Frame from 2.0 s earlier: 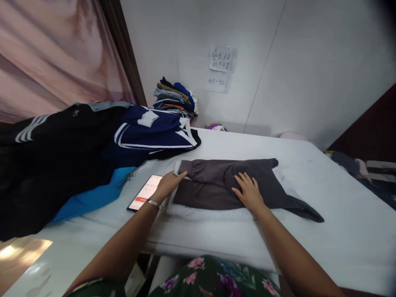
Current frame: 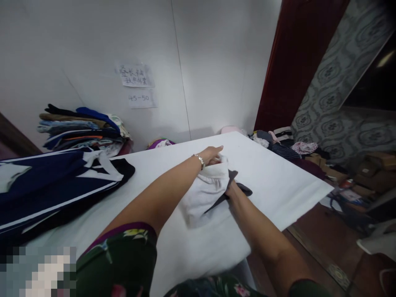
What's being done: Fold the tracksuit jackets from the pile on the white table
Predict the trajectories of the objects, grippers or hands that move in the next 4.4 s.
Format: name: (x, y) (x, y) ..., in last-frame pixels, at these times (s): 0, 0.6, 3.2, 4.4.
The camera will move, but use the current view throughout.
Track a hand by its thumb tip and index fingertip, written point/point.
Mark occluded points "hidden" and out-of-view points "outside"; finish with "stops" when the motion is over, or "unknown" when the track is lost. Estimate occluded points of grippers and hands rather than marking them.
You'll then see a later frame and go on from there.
white and gray jacket: hidden (209, 190) (205, 192) (196, 197)

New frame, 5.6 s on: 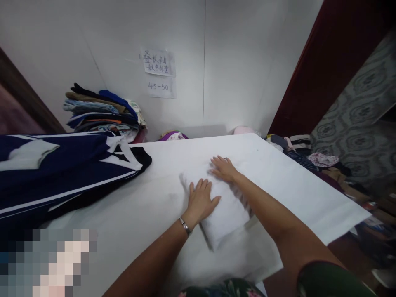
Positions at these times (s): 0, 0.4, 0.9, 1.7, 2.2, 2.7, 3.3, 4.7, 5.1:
left hand: (219, 196)/(215, 183) (219, 195)/(214, 184) (219, 192)/(213, 181) (211, 238)/(216, 220) (211, 243)/(215, 235) (216, 240)/(213, 236) (205, 179)/(202, 174) (199, 185)/(184, 179) (192, 195)/(179, 182)
right hand: (212, 170)/(211, 160) (214, 170)/(214, 165) (238, 187)/(235, 181) (257, 208)/(244, 194) (253, 207)/(237, 193) (210, 190)/(209, 181) (212, 182)/(211, 174) (243, 196)/(242, 194) (241, 209)/(244, 198)

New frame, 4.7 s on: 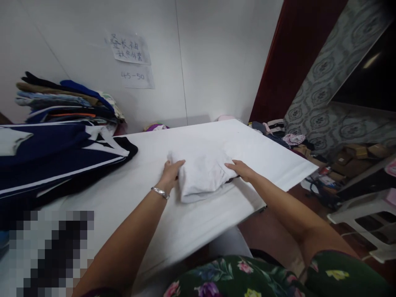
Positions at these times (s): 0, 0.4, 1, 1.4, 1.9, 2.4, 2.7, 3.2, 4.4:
left hand: (185, 161)/(172, 160) (180, 169)/(167, 161) (192, 182)/(187, 169) (192, 182)/(187, 169) (192, 182)/(187, 168) (176, 168)/(171, 167) (182, 171)/(181, 172) (192, 174)/(187, 175) (182, 171)/(182, 173)
right hand: (224, 165)/(224, 165) (224, 176)/(226, 169) (200, 162)/(201, 154) (202, 155)/(204, 150) (229, 169)/(228, 165) unknown

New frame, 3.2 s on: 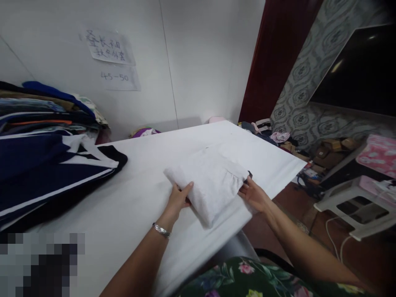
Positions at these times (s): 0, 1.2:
white and gray jacket: (209, 181) (198, 177)
left hand: (193, 181)/(186, 182) (181, 179)/(180, 180)
right hand: (246, 175)/(239, 179) (219, 175)/(215, 172)

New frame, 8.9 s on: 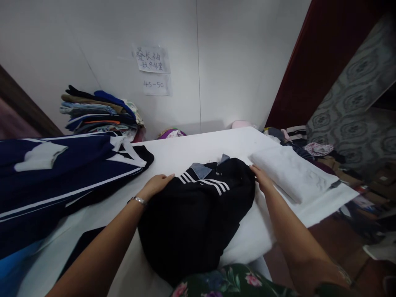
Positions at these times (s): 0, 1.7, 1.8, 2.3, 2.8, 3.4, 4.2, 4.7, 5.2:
black jacket with three white stripes: (195, 219) (204, 164) (212, 168) (223, 194) (217, 194) (184, 195) (191, 197) (194, 209) (189, 204)
left hand: (175, 175)/(169, 183) (124, 38)/(112, 41) (159, 63)/(150, 63) (193, 205)/(194, 194) (186, 209)/(190, 211) (136, 202)/(149, 191) (183, 256)/(202, 243) (186, 242)/(189, 229) (134, 185)/(130, 186)
right hand: (249, 166)/(249, 166) (278, 81)/(277, 75) (274, 96)/(272, 91) (268, 173)/(267, 168) (261, 196)/(265, 178) (237, 205)/(237, 186) (271, 185)/(270, 184) (274, 188)/(272, 182) (250, 161)/(251, 153)

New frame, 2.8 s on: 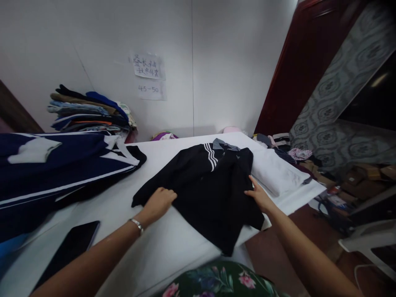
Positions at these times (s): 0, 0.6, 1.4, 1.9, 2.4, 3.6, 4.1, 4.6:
black jacket with three white stripes: (207, 190) (177, 190) (183, 192) (186, 203) (181, 200) (178, 203) (172, 206) (173, 207)
left hand: (178, 204)/(181, 206) (130, 196)/(143, 186) (174, 246)/(192, 235) (177, 231)/(180, 220) (128, 181)/(123, 183) (149, 149)/(144, 147) (155, 162)/(155, 160) (156, 164)/(153, 161)
right hand: (247, 192)/(251, 176) (225, 199)/(226, 183) (255, 181)/(255, 181) (258, 184)/(257, 179) (238, 160)/(239, 154) (219, 174)/(217, 173) stops

